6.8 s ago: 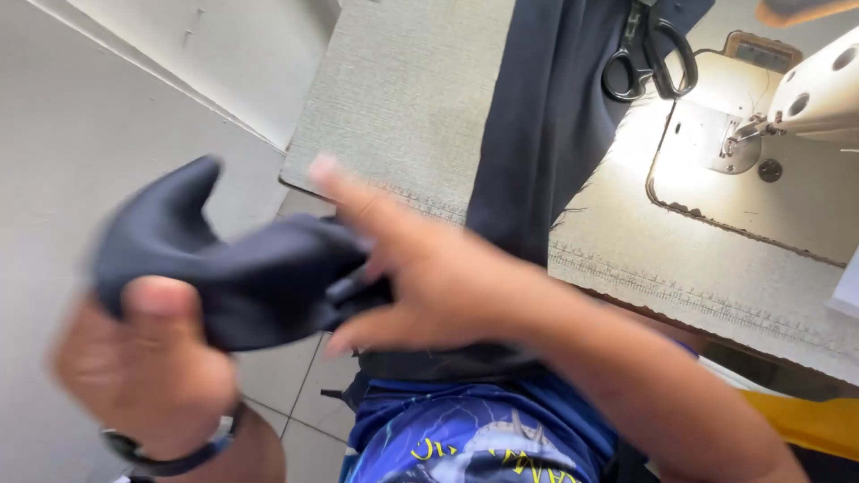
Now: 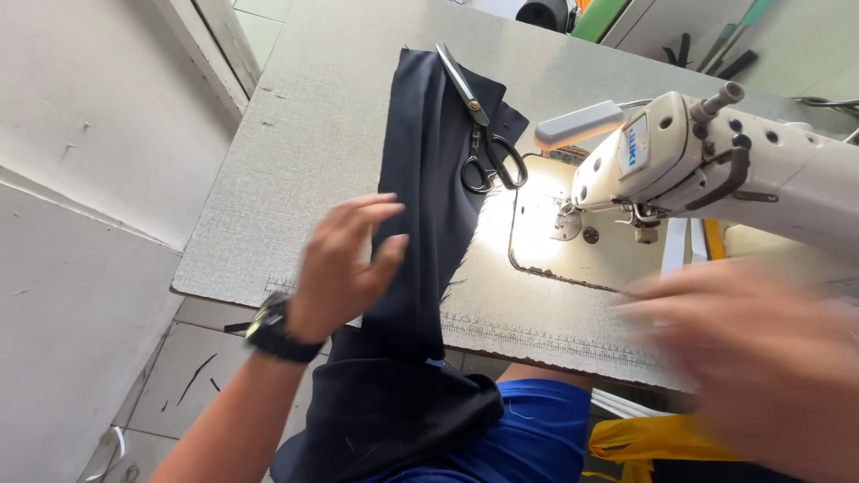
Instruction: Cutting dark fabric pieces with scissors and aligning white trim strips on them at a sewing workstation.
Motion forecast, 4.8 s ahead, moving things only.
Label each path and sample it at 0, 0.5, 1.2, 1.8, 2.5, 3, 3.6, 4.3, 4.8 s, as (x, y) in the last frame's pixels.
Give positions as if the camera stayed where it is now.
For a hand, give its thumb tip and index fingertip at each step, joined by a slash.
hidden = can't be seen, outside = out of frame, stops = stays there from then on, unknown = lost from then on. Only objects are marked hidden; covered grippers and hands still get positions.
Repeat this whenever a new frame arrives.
black-handled tailor scissors: (479, 118) (453, 121) (450, 189) (457, 345) (498, 290) (523, 266) (537, 337) (470, 326) (462, 312)
large dark fabric panel: (429, 195) (383, 198) (336, 190) (342, 239) (360, 228) (360, 210) (368, 213) (365, 213) (361, 215)
left hand: (401, 237)/(400, 207) (417, 273)/(406, 217) (377, 174)/(335, 126) (339, 177)/(288, 135) (336, 258)/(312, 192) (337, 226)/(316, 180) (371, 256)/(350, 192) (392, 281)/(352, 197) (393, 294)/(352, 208)

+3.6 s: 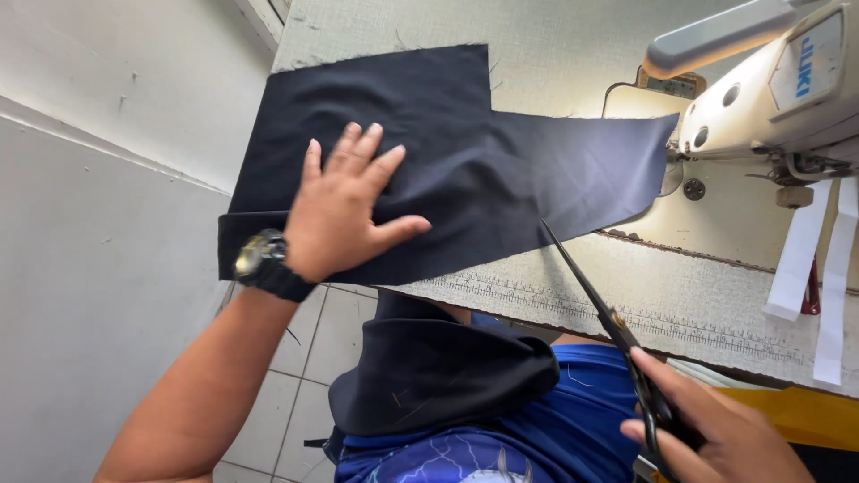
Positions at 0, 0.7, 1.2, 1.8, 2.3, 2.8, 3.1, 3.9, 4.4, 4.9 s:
black-handled tailor scissors: (616, 322) (534, 315) (526, 300) (524, 292) (516, 257) (508, 218) (508, 211) (508, 173) (525, 296) (644, 321)
large dark fabric panel: (416, 168) (412, 168) (407, 170) (416, 184) (402, 174) (390, 176) (383, 173) (374, 184) (384, 52) (404, 88)
curved dark fabric offcut: hidden hidden hidden hidden hidden (592, 168) (592, 168) (592, 168) (521, 196) (337, 393)
left hand: (420, 218)/(395, 142) (443, 245)/(397, 149) (444, 260)/(398, 161) (445, 279)/(399, 179) (446, 284)/(399, 183) (448, 286)/(401, 183) (450, 286)/(403, 184) (429, 275)/(386, 179) (388, 46)/outside (477, 153)/(442, 65)
right hand: (629, 433)/(629, 349) (535, 410)/(544, 338) (524, 398)/(538, 327) (519, 386)/(535, 316) (509, 347)/(525, 282) (498, 297)/(513, 244) (498, 285)/(513, 233) (503, 244)/(518, 193) (518, 374)/(530, 316) (635, 416)/(649, 353)

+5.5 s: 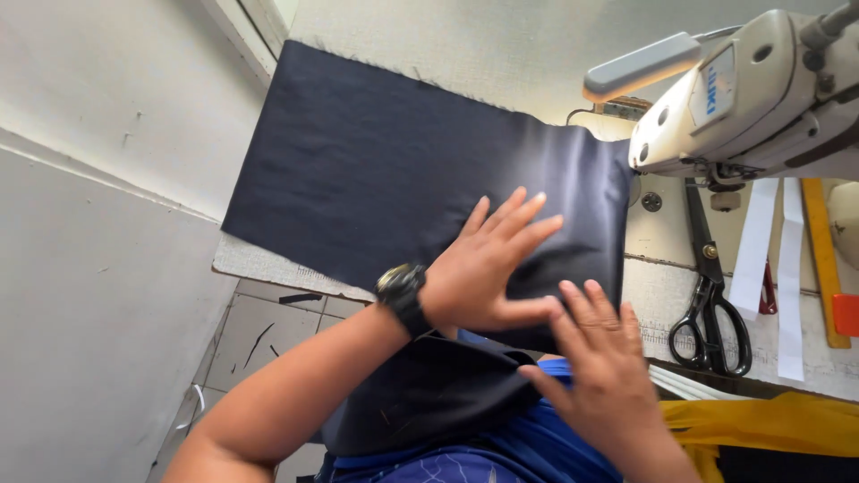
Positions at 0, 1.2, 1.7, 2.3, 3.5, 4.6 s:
large dark fabric panel: (436, 188) (433, 230) (446, 238) (448, 240) (408, 212) (432, 245)
white trim strip: (754, 248) (754, 248) (834, 231) (610, 234) (494, 226) (509, 234)
left hand: (550, 315)/(556, 223) (285, 279)/(312, 227) (316, 273)/(338, 243) (367, 275)/(389, 248) (499, 236)/(484, 207) (458, 191)/(451, 147)
right hand: (531, 367)/(557, 300) (832, 339)/(837, 335) (826, 284)/(820, 294) (558, 328)/(565, 328) (517, 342)/(517, 346) (564, 377)/(569, 342)

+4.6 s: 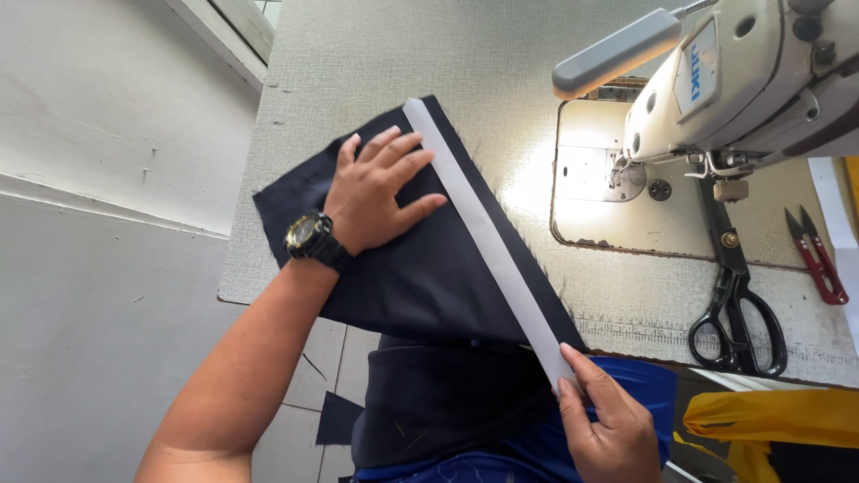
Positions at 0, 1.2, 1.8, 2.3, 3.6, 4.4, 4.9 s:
black-handled tailor scissors: (729, 243) (729, 243) (756, 323) (574, 372) (500, 329) (473, 252) (449, 212)
large dark fabric panel: (423, 255) hidden (430, 193) (405, 175) (411, 185) (413, 190) (400, 194)
white trim strip: (490, 241) hidden (314, 113) (290, 124) (295, 145) (304, 144) (297, 148)
right hand: (564, 384)/(568, 347) (714, 340)/(733, 303) (743, 420)/(781, 355) outside/(603, 410) (514, 421)/(520, 352) (476, 328)/(488, 277) (453, 273)/(466, 236)

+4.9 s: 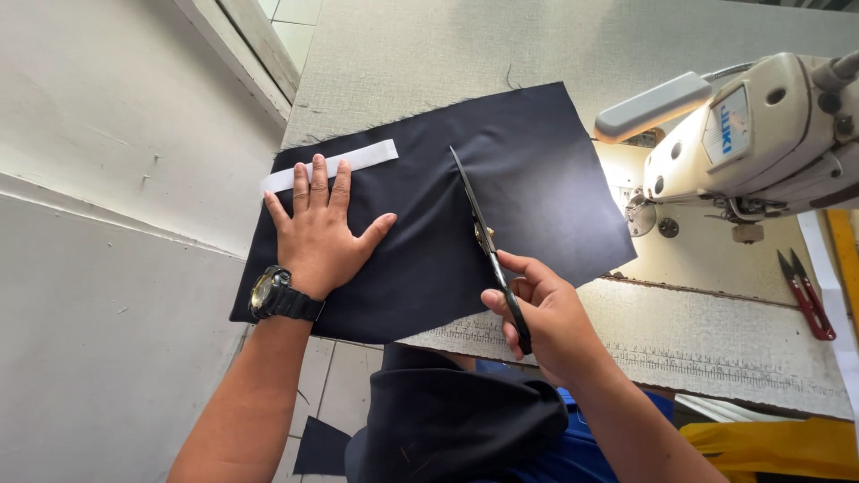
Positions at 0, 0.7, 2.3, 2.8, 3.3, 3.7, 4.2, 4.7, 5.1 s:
black-handled tailor scissors: (485, 235) (459, 204) (677, 340) (730, 315) (730, 315) hidden hidden hidden hidden
large dark fabric panel: (423, 215) (419, 227) hidden hidden hidden (421, 249) stops
small dark fabric scrap: hidden hidden hidden hidden outside (457, 455) (239, 482) outside outside
dark fabric with chalk mark: (450, 419) (450, 419) (450, 419) (450, 419) (450, 419) (450, 419) (450, 419) (408, 416) (337, 444)
right hand: (487, 295)/(495, 259) (468, 245)/(479, 222) (684, 447)/(710, 370) (630, 316)/(639, 272) outside (460, 471)/(457, 468) (386, 457)/(383, 448) (375, 355)/(375, 343) (376, 348)/(379, 347)

